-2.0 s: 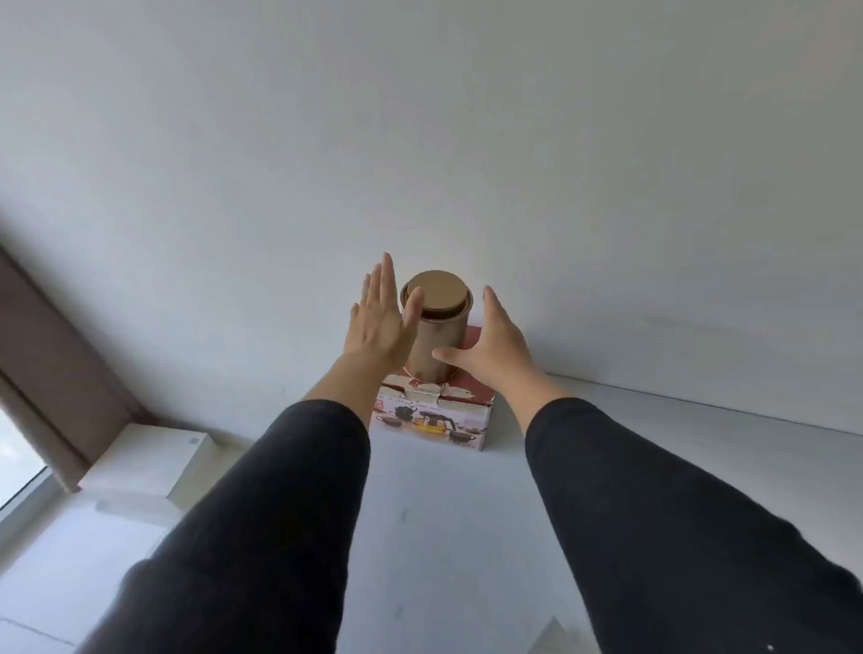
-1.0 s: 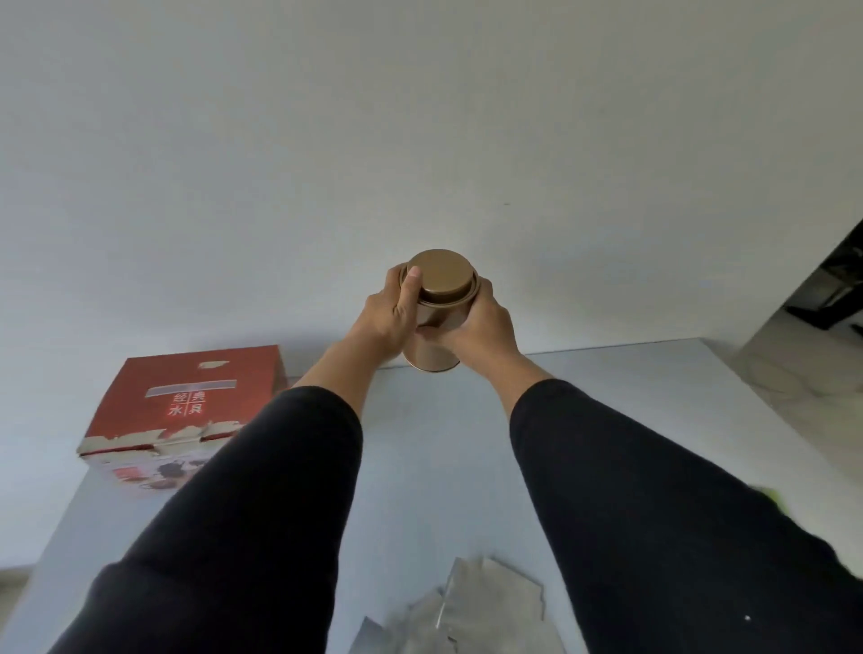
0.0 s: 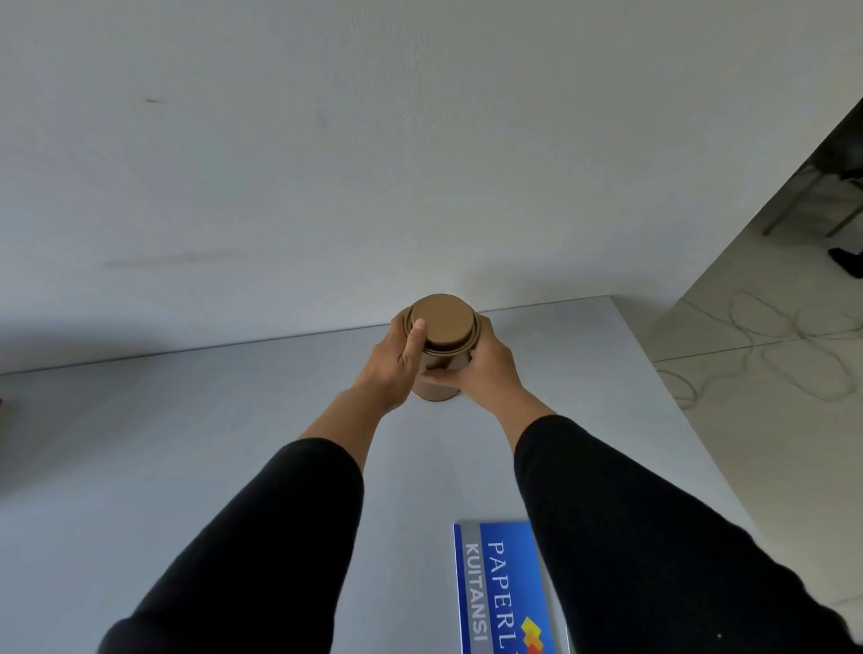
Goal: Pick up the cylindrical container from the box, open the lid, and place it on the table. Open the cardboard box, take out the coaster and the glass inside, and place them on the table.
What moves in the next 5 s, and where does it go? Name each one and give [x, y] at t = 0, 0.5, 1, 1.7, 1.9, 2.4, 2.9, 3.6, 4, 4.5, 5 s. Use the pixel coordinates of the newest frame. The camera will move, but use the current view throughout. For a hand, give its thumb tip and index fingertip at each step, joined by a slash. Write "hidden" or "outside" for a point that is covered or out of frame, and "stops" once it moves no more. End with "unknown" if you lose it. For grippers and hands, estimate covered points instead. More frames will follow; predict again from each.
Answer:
round bronze lid: [442, 322] [439, 315] [434, 311] [472, 379] [453, 430] [446, 442] [463, 440] stops
left hand: [420, 318]/[421, 313] [467, 368]/[409, 299] [460, 361]/[417, 311] [401, 425]/[373, 371] [396, 433]/[375, 385] [396, 432]/[375, 385] [242, 427]/[214, 386] outside outside outside outside
right hand: [420, 374]/[458, 316] [451, 311]/[458, 276] [419, 329]/[445, 309] [444, 387]/[472, 371] [429, 444]/[467, 411] [425, 457]/[466, 416] [281, 447]/[346, 381] outside outside outside outside

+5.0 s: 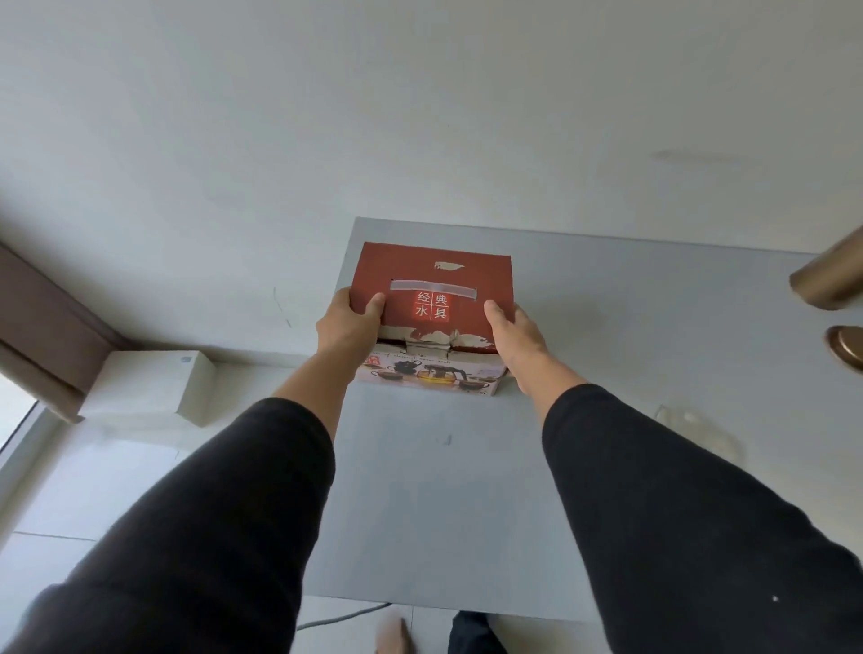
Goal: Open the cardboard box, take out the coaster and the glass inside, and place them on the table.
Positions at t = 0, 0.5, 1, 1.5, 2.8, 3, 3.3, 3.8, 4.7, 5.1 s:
red cardboard box: [433, 317] [433, 314] [435, 313] [434, 317] [424, 315] [426, 310] [429, 318] [432, 312] [412, 310] [412, 310]
left hand: [376, 290]/[361, 291] [377, 295]/[353, 285] [374, 302]/[354, 286] [337, 220]/[378, 260] [352, 239]/[354, 232] [331, 272]/[321, 232] [348, 310]/[349, 293] [362, 307]/[344, 291] [433, 277]/[425, 272] [427, 276]/[422, 270]
right hand: [491, 300]/[491, 304] [460, 359]/[459, 350] [442, 354]/[451, 344] [464, 339]/[454, 338] [395, 289]/[411, 235] [396, 286]/[401, 241] [472, 235]/[473, 220] [531, 331]/[558, 342] [447, 346]/[479, 291] [439, 348]/[478, 287]

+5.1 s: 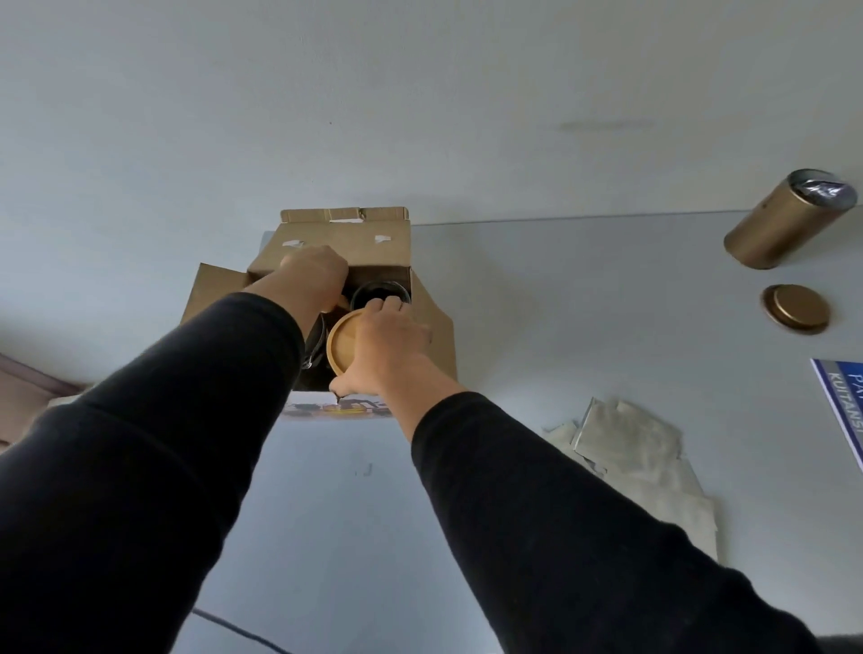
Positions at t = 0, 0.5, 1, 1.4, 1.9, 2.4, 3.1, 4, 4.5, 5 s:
round wooden coaster: [361, 344] [360, 308] [602, 246] [660, 246] [633, 244] [631, 242] [658, 291] [657, 300] stops
round wooden coaster: hidden [301, 233] [500, 208] [570, 241] [560, 246] [564, 241] [579, 286] [574, 298] stops
round wooden coaster: hidden [360, 314] [601, 252] [660, 250] [634, 248] stops
round wooden coaster: hidden [305, 237] [500, 212] [569, 246] stops
left hand: [321, 296]/[318, 290] [271, 212]/[274, 211] [455, 212]/[469, 214] [542, 246]/[541, 249] [539, 243]/[530, 234] [593, 256]/[542, 216] [610, 299]/[549, 247] [476, 235]/[467, 229] [358, 285]/[337, 297] [355, 299]/[341, 300]
right hand: [334, 379]/[375, 303] [323, 342]/[385, 272] [556, 269]/[621, 214] [634, 262]/[668, 223] [614, 261]/[636, 226] [613, 261]/[638, 215] [633, 307]/[671, 265] [537, 261]/[539, 248] [407, 339]/[405, 332] [401, 326]/[407, 322]

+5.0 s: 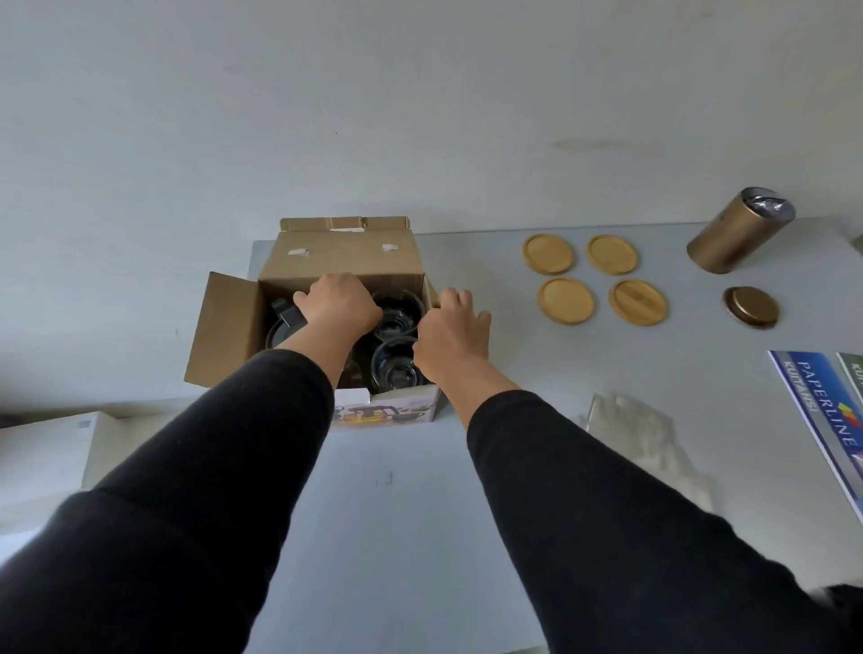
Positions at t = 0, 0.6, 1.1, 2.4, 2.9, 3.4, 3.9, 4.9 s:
glass cup with black handle: [394, 317] [389, 255] [519, 234] [558, 241] stops
glass cup with black handle: [401, 365] [435, 307] [624, 252] [615, 245] stops
left hand: [368, 307]/[352, 307] [351, 249]/[340, 237] [490, 212]/[481, 208] [534, 227]/[534, 227] [521, 200]/[510, 213] [372, 229]/[358, 243] [367, 293]/[343, 294] [364, 311]/[348, 302]
right hand: [421, 331]/[425, 327] [471, 262]/[469, 256] [667, 232]/[661, 229] [637, 224]/[636, 230] [633, 199]/[637, 206] [508, 233]/[507, 234] [402, 332]/[407, 321] [399, 324]/[397, 330]

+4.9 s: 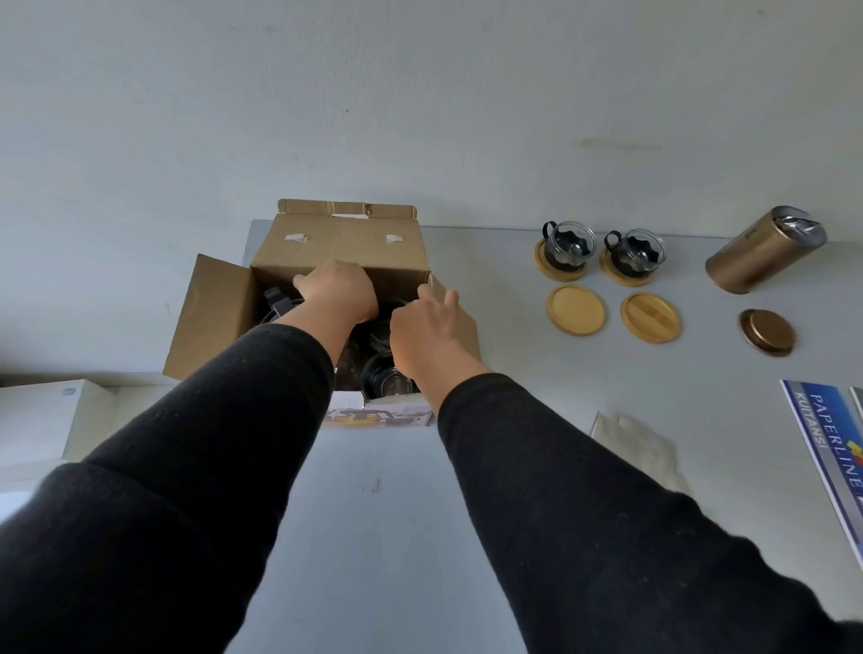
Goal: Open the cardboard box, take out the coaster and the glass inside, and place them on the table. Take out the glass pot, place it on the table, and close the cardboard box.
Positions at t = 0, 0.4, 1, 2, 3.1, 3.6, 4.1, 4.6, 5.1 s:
glass cup with black handle: [383, 336] [374, 300] [438, 238] [587, 301] stops
glass cup with black handle: [394, 382] [399, 354] [543, 277] [661, 307] hidden [662, 309] stops
glass teapot with black lid: [283, 307] [283, 307] [283, 307] [283, 307] [283, 307] [283, 307] [296, 338] [296, 338] [314, 318]
left hand: [364, 308]/[347, 296] [358, 288]/[336, 278] [412, 207]/[395, 188] [562, 285]/[558, 282] [525, 222]/[517, 243] [233, 237]/[202, 274] [243, 225]/[251, 281] [241, 212]/[260, 281] [223, 31]/[280, 160]
right hand: [399, 327]/[397, 332] [416, 297]/[409, 293] [598, 240]/[586, 247] [705, 295]/[708, 290] [663, 240]/[670, 230] [398, 275]/[412, 255] [266, 377]/[327, 302] [267, 375]/[324, 298] [261, 303]/[346, 237]

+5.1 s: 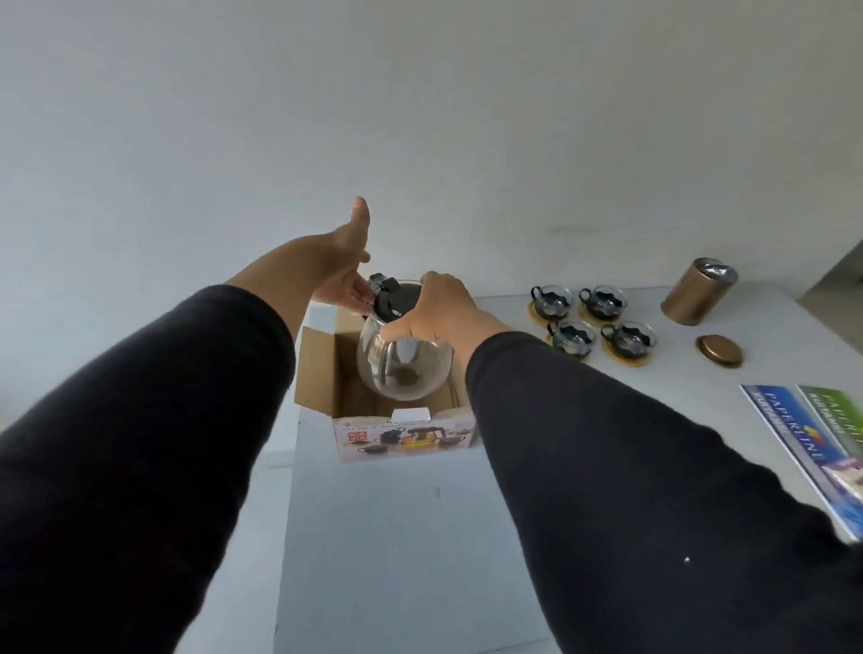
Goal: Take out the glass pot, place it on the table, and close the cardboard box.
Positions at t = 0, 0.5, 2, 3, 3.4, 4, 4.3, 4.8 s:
red cardboard box: [398, 398] [398, 398] [398, 398] [400, 380] [401, 381] [395, 389] [392, 389] [402, 377]
glass teapot with black lid: [403, 344] [505, 284] [504, 308] [508, 303] stops
left hand: [361, 199]/[370, 258] [470, 170]/[466, 217] [475, 243]/[470, 272] [317, 400]/[292, 371] [368, 368]/[357, 398] [339, 301]/[330, 327] [306, 274]/[324, 306] [313, 273]/[332, 295]
right hand: [377, 334]/[415, 297] [488, 275]/[517, 251] [498, 302]/[517, 261] [484, 391]/[489, 390] [468, 378]/[467, 363] [448, 294]/[454, 314] [462, 269]/[453, 298] [483, 261]/[464, 289]

